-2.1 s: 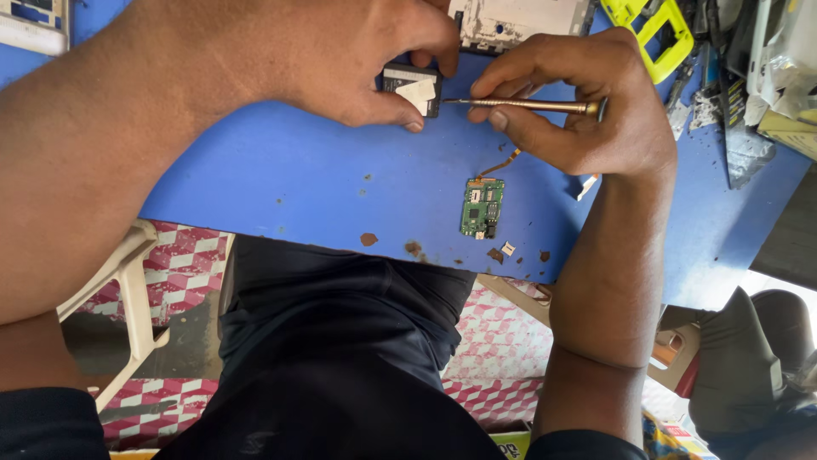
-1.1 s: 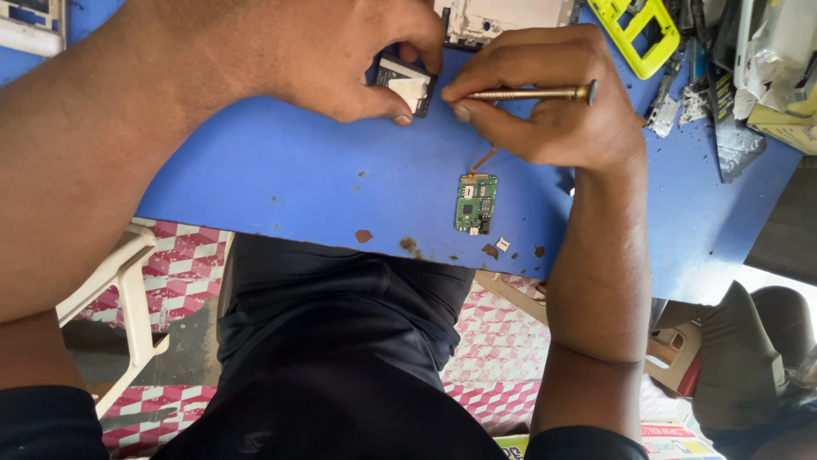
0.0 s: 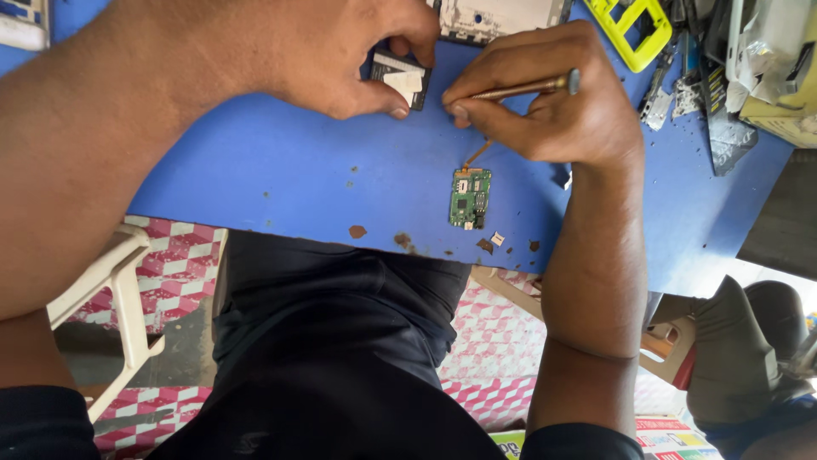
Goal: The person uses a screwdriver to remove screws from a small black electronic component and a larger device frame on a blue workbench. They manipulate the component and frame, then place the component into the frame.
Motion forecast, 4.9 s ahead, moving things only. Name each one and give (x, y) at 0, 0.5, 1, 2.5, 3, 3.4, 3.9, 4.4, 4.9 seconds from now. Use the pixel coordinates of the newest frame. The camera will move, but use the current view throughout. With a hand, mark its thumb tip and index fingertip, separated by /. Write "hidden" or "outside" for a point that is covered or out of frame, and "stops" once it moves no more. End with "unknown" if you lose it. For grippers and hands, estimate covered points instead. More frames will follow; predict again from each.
copper precision screwdriver: (511, 91) (496, 96) (512, 89) (559, 55) (600, 69) (564, 87) (562, 89) (560, 88) (598, 19)
small black phone battery: (398, 80) (400, 82) (404, 80) (426, 67) (457, 18) outside outside (454, 16) outside
left hand: (409, 115)/(430, 57) (403, 116)/(422, 59) (404, 110)/(422, 53) (440, 94)/(440, 43) (470, 46)/outside (472, 26)/outside (479, 24)/outside (451, 35)/outside (476, 4)/outside
right hand: (459, 107)/(454, 98) (446, 115)/(442, 92) (460, 109)/(455, 102) (512, 72)/(496, 68) (563, 47)/(578, 3) (520, 37)/(542, 15) (525, 49)/(543, 30) (516, 40)/(531, 18) (550, 3)/outside

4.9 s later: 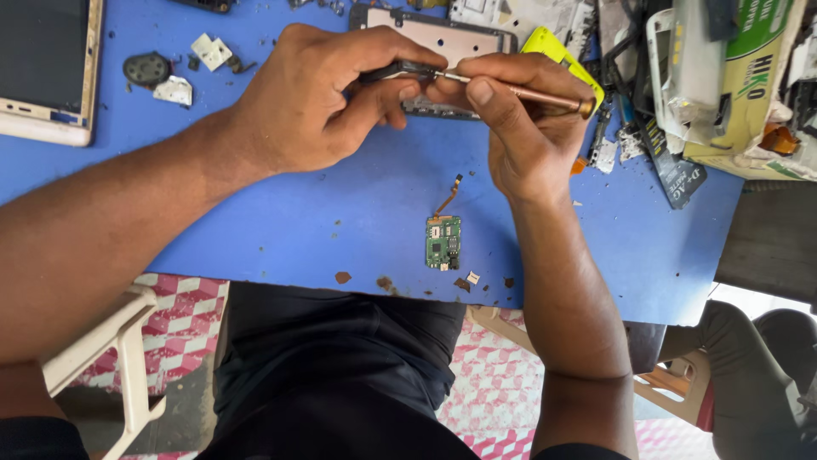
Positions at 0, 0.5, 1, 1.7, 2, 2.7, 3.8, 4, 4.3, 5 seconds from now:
copper precision screwdriver: (516, 91) (539, 86) (532, 125) (509, 120) (512, 96) (560, 93) (508, 108) (516, 93) (519, 96) (528, 108)
small black phone battery: (400, 73) (409, 82) (409, 75) (409, 95) (403, 94) (412, 73) (399, 104) (403, 95) stops
left hand: (416, 88)/(437, 65) (419, 100)/(448, 80) (419, 96)/(445, 75) (406, 103)/(429, 85) (401, 99)/(442, 78) (421, 93)/(448, 82) (412, 119)/(430, 105) (419, 109)/(432, 105) (418, 108)/(429, 106) (425, 114)/(435, 119)
right hand: (476, 82)/(470, 65) (526, 82)/(509, 68) (484, 109)/(492, 89) (457, 108)/(461, 98) (477, 91)/(466, 82) (523, 84)/(512, 69) (454, 107)/(454, 101) (481, 89)/(471, 80) (483, 89)/(474, 82) (482, 101)/(477, 103)

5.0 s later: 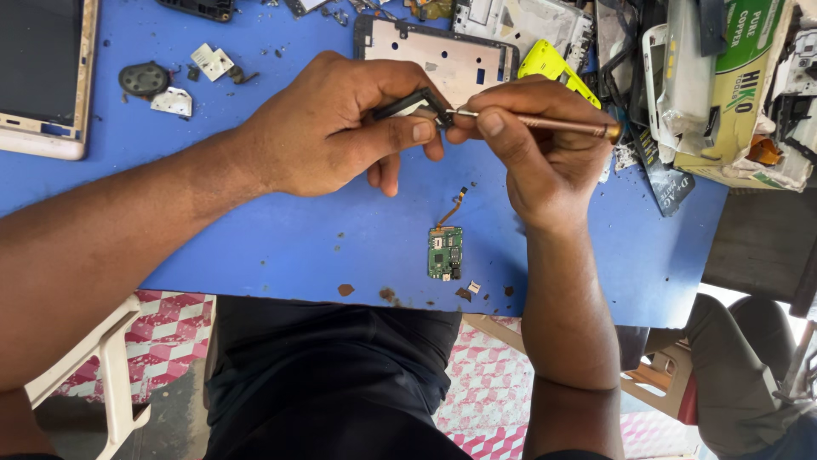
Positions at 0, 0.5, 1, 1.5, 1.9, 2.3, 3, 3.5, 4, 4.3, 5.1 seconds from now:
copper precision screwdriver: (536, 121) (512, 125) (523, 133) (521, 103) (591, 108) (513, 117) (548, 80) (542, 66) (552, 78) (550, 76) (446, 105)
small black phone battery: (412, 107) (401, 130) (411, 101) (416, 116) (394, 114) (394, 90) (399, 75) (409, 90) (407, 119) (391, 152) (388, 146)
left hand: (434, 128)/(442, 131) (418, 148)/(424, 147) (428, 116)/(430, 129) (434, 130)/(446, 139) (420, 128)/(418, 143) (430, 136)/(430, 113) (414, 87)/(438, 67) (424, 113)/(436, 84) (428, 138)/(433, 110) (402, 160)/(419, 135) (371, 176)/(371, 118)
right hand: (490, 114)/(484, 116) (463, 133)/(462, 129) (477, 125)/(477, 112) (510, 98)/(491, 98) (564, 102)/(546, 98) (517, 105)/(473, 103) (594, 28)/(564, 28) (535, 61)/outside (520, 90)/(684, 19) (527, 93)/(692, 36) (415, 122)/(495, 84)

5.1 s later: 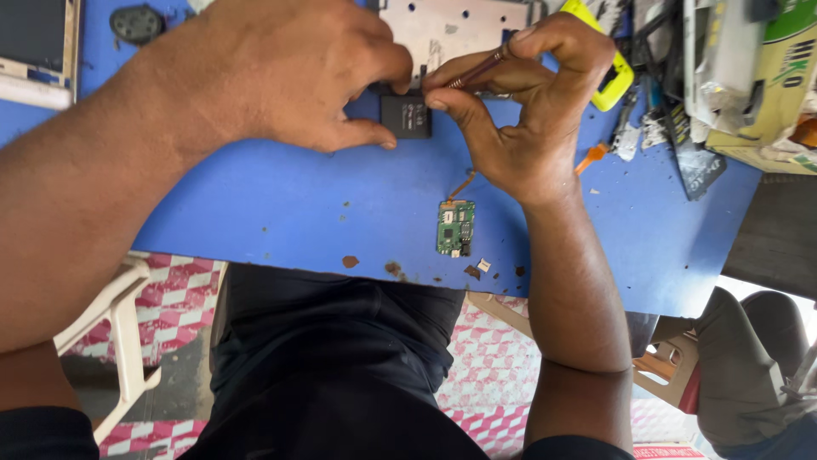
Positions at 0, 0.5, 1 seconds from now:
copper precision screwdriver: (475, 70) (461, 90) (447, 94)
left hand: (387, 148)/(390, 84) (394, 86)/(394, 53) (396, 145)/(394, 68)
right hand: (438, 90)/(533, 46) (430, 109)/(502, 72) (434, 101)/(491, 81)

